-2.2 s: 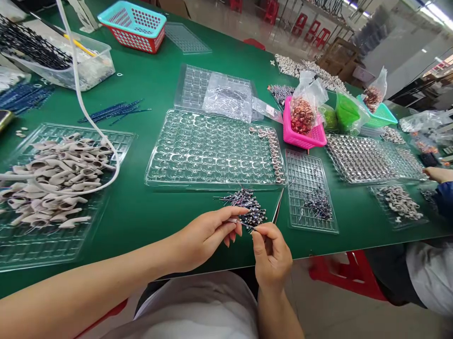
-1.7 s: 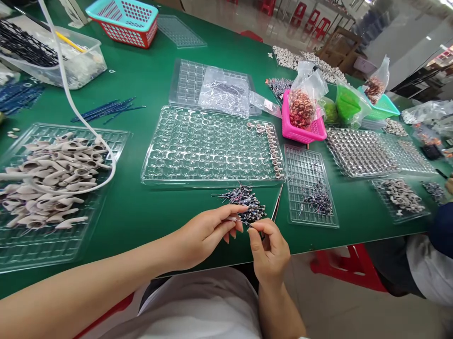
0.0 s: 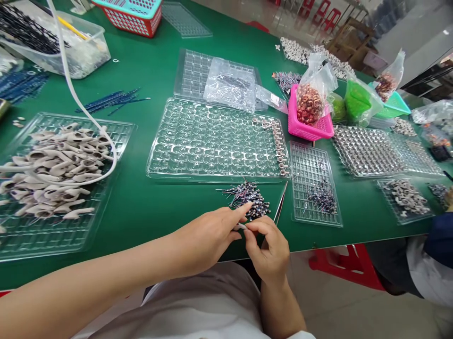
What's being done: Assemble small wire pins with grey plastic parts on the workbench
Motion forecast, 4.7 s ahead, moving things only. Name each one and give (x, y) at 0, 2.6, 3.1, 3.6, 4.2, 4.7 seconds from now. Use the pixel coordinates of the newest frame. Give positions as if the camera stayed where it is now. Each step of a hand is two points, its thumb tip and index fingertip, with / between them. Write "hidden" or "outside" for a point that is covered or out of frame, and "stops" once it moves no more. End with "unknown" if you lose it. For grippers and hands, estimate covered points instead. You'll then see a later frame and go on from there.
left hand: (235, 233)/(253, 208) (149, 149)/(154, 145) (263, 118)/(260, 112) (270, 131)/(263, 133) (240, 188)/(244, 187) (240, 190)/(237, 191)

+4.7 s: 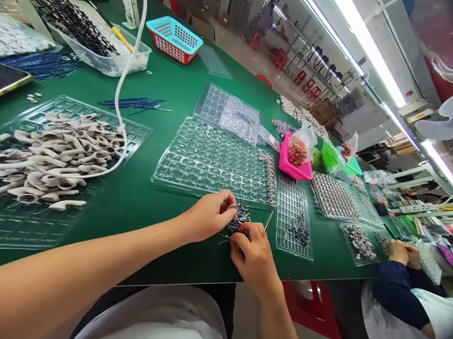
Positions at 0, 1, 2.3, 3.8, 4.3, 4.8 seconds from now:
grey plastic earbud shell: (231, 206) hidden hidden hidden hidden (245, 233)
thin dark wire pin: (228, 238) (240, 249) (248, 245) hidden hidden (263, 245)
left hand: (238, 211)/(234, 211) (242, 252)/(231, 255) (247, 239)/(238, 246) unknown
right hand: (239, 241)/(231, 240) (243, 256)/(241, 254) (253, 251)/(252, 253) (256, 246)/(256, 250) (255, 246)/(258, 252) (270, 256)/(269, 251)

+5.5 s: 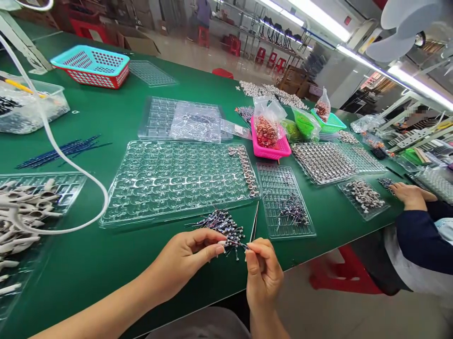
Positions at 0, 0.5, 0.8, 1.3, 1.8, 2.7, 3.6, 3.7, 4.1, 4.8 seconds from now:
right hand: (248, 253)/(247, 251) (245, 256)/(243, 252) (243, 257)/(243, 253) (245, 256)/(243, 253) (246, 255)/(244, 254) (245, 256)/(243, 254) (243, 255)/(242, 253) (243, 254)/(241, 252) (241, 254)/(239, 252) (239, 255)/(236, 254)

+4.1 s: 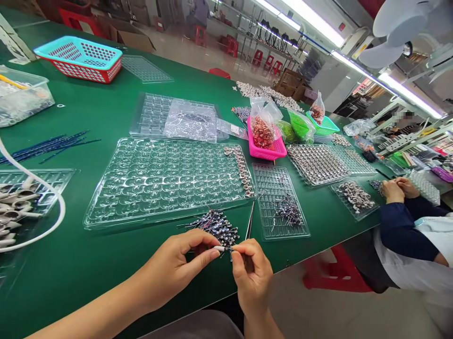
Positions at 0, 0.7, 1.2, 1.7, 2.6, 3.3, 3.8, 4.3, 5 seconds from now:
grey plastic earbud shell: (219, 249) (219, 250) (220, 251) (221, 250) (224, 250) (228, 252) (223, 254) hidden hidden
left hand: (220, 248)/(222, 251) (219, 250)/(223, 251) (219, 250)/(224, 252) (219, 252)/(226, 255) (213, 251)/(217, 258) (208, 244)/(203, 258) (216, 262)/(219, 255) outside (251, 192)/(250, 192)
right hand: (236, 254)/(234, 253) (234, 256)/(231, 254) (229, 258)/(225, 250) (226, 260)/(224, 252) (233, 254)/(231, 259) (237, 252)/(236, 262) (223, 265)/(225, 256) (228, 261)/(225, 253) (233, 264)/(225, 261)

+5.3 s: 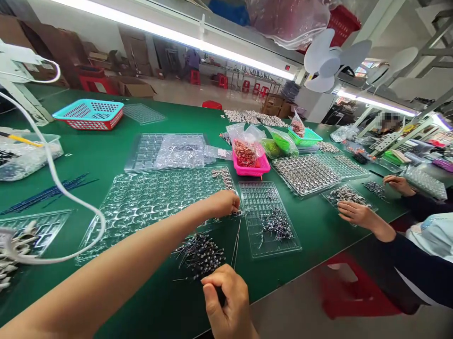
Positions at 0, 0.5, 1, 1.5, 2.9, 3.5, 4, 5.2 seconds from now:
grey plastic earbud shell: hidden (203, 238) (183, 263) (179, 263) (173, 277) (175, 280) (174, 283) (189, 272)
thin dark wire pin: hidden hidden (216, 286) (218, 277) (196, 284) (199, 286) (201, 286) (207, 273)
left hand: (235, 211)/(236, 212) (205, 235)/(202, 240) (189, 263)/(194, 260) (181, 264)/(189, 265) (193, 277)/(186, 294) (193, 284)/(187, 291) (188, 284)/(181, 300) (193, 274)/(203, 271)
right hand: (210, 289)/(202, 288) (227, 282)/(218, 282) (220, 287)/(219, 288) (234, 283)/(228, 287) (205, 291)/(199, 286) (209, 290)/(205, 290) (215, 287)/(211, 294) (222, 281)/(219, 280)

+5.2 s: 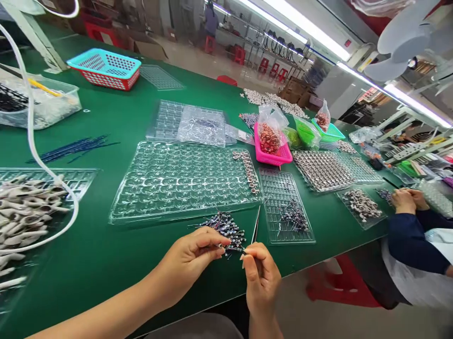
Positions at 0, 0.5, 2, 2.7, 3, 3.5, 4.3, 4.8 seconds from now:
grey plastic earbud shell: (221, 247) (222, 245) (221, 244) (225, 248) (226, 251) (225, 253) (228, 255) (230, 256)
left hand: (226, 249)/(232, 247) (228, 249)/(230, 246) (228, 249)/(229, 244) (227, 253)/(226, 249) (228, 255)/(227, 250) (227, 257)/(228, 251) (226, 259)/(233, 252) (225, 261)/(233, 254)
right hand: (249, 259)/(245, 257) (245, 258)/(242, 255) (241, 260)/(240, 258) (240, 259)/(238, 262) (240, 258)/(237, 262) (238, 260)/(236, 263) (236, 260)/(232, 254) (237, 263)/(234, 259)

